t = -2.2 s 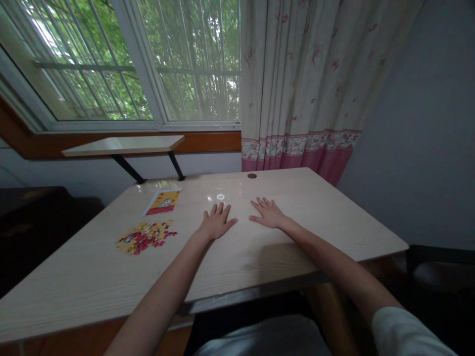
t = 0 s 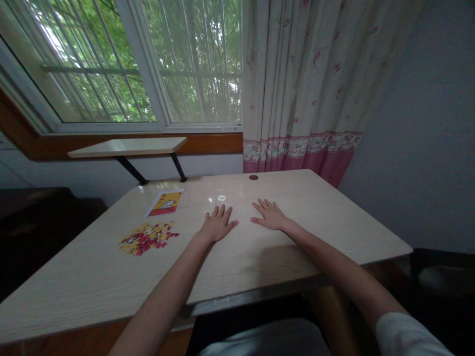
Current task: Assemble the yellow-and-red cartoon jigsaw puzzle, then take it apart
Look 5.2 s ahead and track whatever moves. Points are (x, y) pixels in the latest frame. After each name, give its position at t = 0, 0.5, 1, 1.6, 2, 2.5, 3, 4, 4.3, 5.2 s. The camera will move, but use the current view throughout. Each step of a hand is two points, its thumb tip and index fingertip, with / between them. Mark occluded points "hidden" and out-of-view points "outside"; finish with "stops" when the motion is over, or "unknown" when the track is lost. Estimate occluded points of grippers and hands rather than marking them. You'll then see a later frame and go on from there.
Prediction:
pile of yellow-and-red puzzle pieces: (148, 237) (148, 237) (148, 237) (162, 234) (181, 233) (231, 228) (253, 224) (243, 224) (240, 225) (224, 230)
cartoon reference picture card: (165, 204) (165, 204) (165, 204) (165, 204) (165, 204) (165, 204) (165, 204) (168, 203) (185, 200) (225, 193)
right hand: (250, 219)/(253, 203) (247, 217)/(247, 204) (195, 226)/(192, 219) (171, 236)/(170, 228) (191, 234)/(189, 228) (237, 227)/(233, 223) (257, 220)/(253, 219) (251, 240)/(246, 211) (246, 239)/(239, 213) (225, 247)/(213, 227)

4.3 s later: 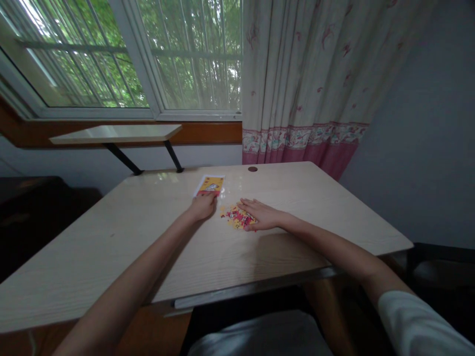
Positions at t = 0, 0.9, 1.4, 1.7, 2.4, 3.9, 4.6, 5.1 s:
pile of yellow-and-red puzzle pieces: (239, 218) (221, 223) (221, 224) (225, 224) stops
cartoon reference picture card: (179, 192) (223, 184) stops
right hand: (245, 232)/(238, 205) (223, 240)/(211, 219) (221, 229)/(211, 212) (238, 207)/(232, 206) (239, 216)/(234, 213) (243, 207)/(239, 208) stops

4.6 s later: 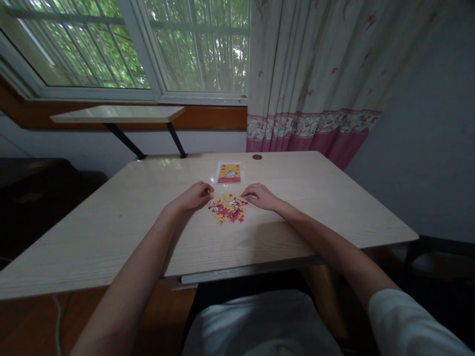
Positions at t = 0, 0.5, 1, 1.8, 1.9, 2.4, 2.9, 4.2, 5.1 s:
yellow puzzle piece: hidden (242, 196) (243, 187) (249, 180) (249, 180) (247, 180) (248, 180) (265, 171) (266, 169)
yellow puzzle piece: hidden (212, 195) (224, 179) (245, 179) (246, 180) (244, 180) (245, 180) (262, 171) (264, 169)
left hand: (213, 196)/(212, 194) (213, 198)/(209, 198) (225, 182)/(223, 180) (246, 181)/(245, 179) (247, 184)/(246, 179) (243, 184)/(244, 180) (244, 184)/(244, 180) (222, 186)/(222, 189) (222, 188)/(220, 193)
right hand: (245, 198)/(242, 198) (245, 198)/(242, 198) (247, 190)/(243, 190) (249, 184)/(249, 179) (250, 184)/(248, 179) (249, 185)/(247, 179) (250, 184)/(248, 180) (264, 173)/(265, 171) (268, 171)/(264, 170)

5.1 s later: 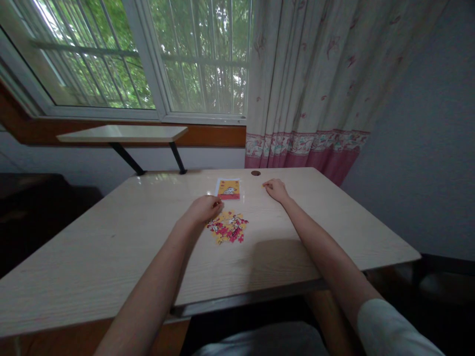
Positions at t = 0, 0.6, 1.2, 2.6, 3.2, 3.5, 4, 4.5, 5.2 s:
yellow puzzle piece: hidden hidden hidden hidden (248, 217) (247, 216) (247, 201) stops
left hand: (221, 205)/(219, 211) (222, 205)/(219, 211) (223, 203)/(223, 200) (226, 203)/(226, 203) (237, 211)/(236, 215) (238, 212)/(238, 216) (244, 205)/(243, 208) unknown
right hand: (267, 187)/(263, 186) (263, 187)/(258, 185) (251, 187)/(250, 184) (244, 215)/(237, 212) (250, 218)/(248, 214) (249, 217)/(247, 215) (247, 202)/(246, 200) stops

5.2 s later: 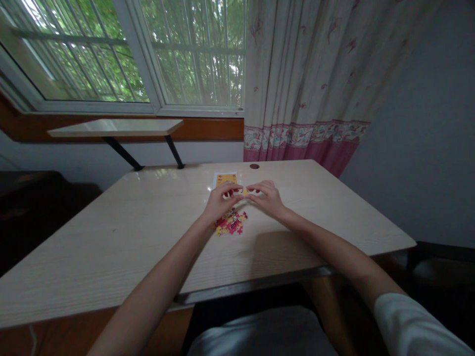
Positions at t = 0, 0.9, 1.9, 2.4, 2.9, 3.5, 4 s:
yellow puzzle piece: (245, 191) (244, 191) (246, 179) stops
left hand: (244, 196)/(243, 189) (243, 194)/(242, 188) (221, 189)/(224, 187) (222, 190)/(227, 189) (223, 191)/(227, 190) (230, 202)/(234, 204) (235, 202)/(239, 204)
right hand: (245, 197)/(246, 190) (246, 195)/(245, 189) (247, 180)/(248, 178) (246, 180)/(248, 178) (249, 184)/(248, 180) (245, 220)/(241, 214) (246, 207)/(247, 207)

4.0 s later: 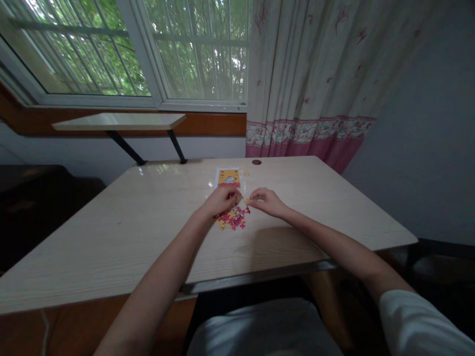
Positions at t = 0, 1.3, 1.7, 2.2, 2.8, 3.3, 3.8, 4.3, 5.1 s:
yellow puzzle piece: (247, 201) (250, 190) (250, 190) (249, 190) (251, 189) (257, 175) (254, 174) (254, 174) hidden
left hand: (237, 197)/(241, 199) (247, 195)/(247, 187) (247, 194)/(247, 188) (247, 194)/(247, 188) (246, 195)/(247, 188) (231, 191)/(233, 189) (230, 191)/(233, 190) (230, 192)/(233, 191) (231, 194)/(234, 196)
right hand: (248, 202)/(250, 202) (252, 194)/(251, 188) (251, 195)/(250, 188) (251, 195)/(251, 189) (253, 193)/(252, 188) (258, 177)/(258, 175) (256, 175)/(256, 173) (256, 176)/(256, 173) (244, 177)/(245, 170)

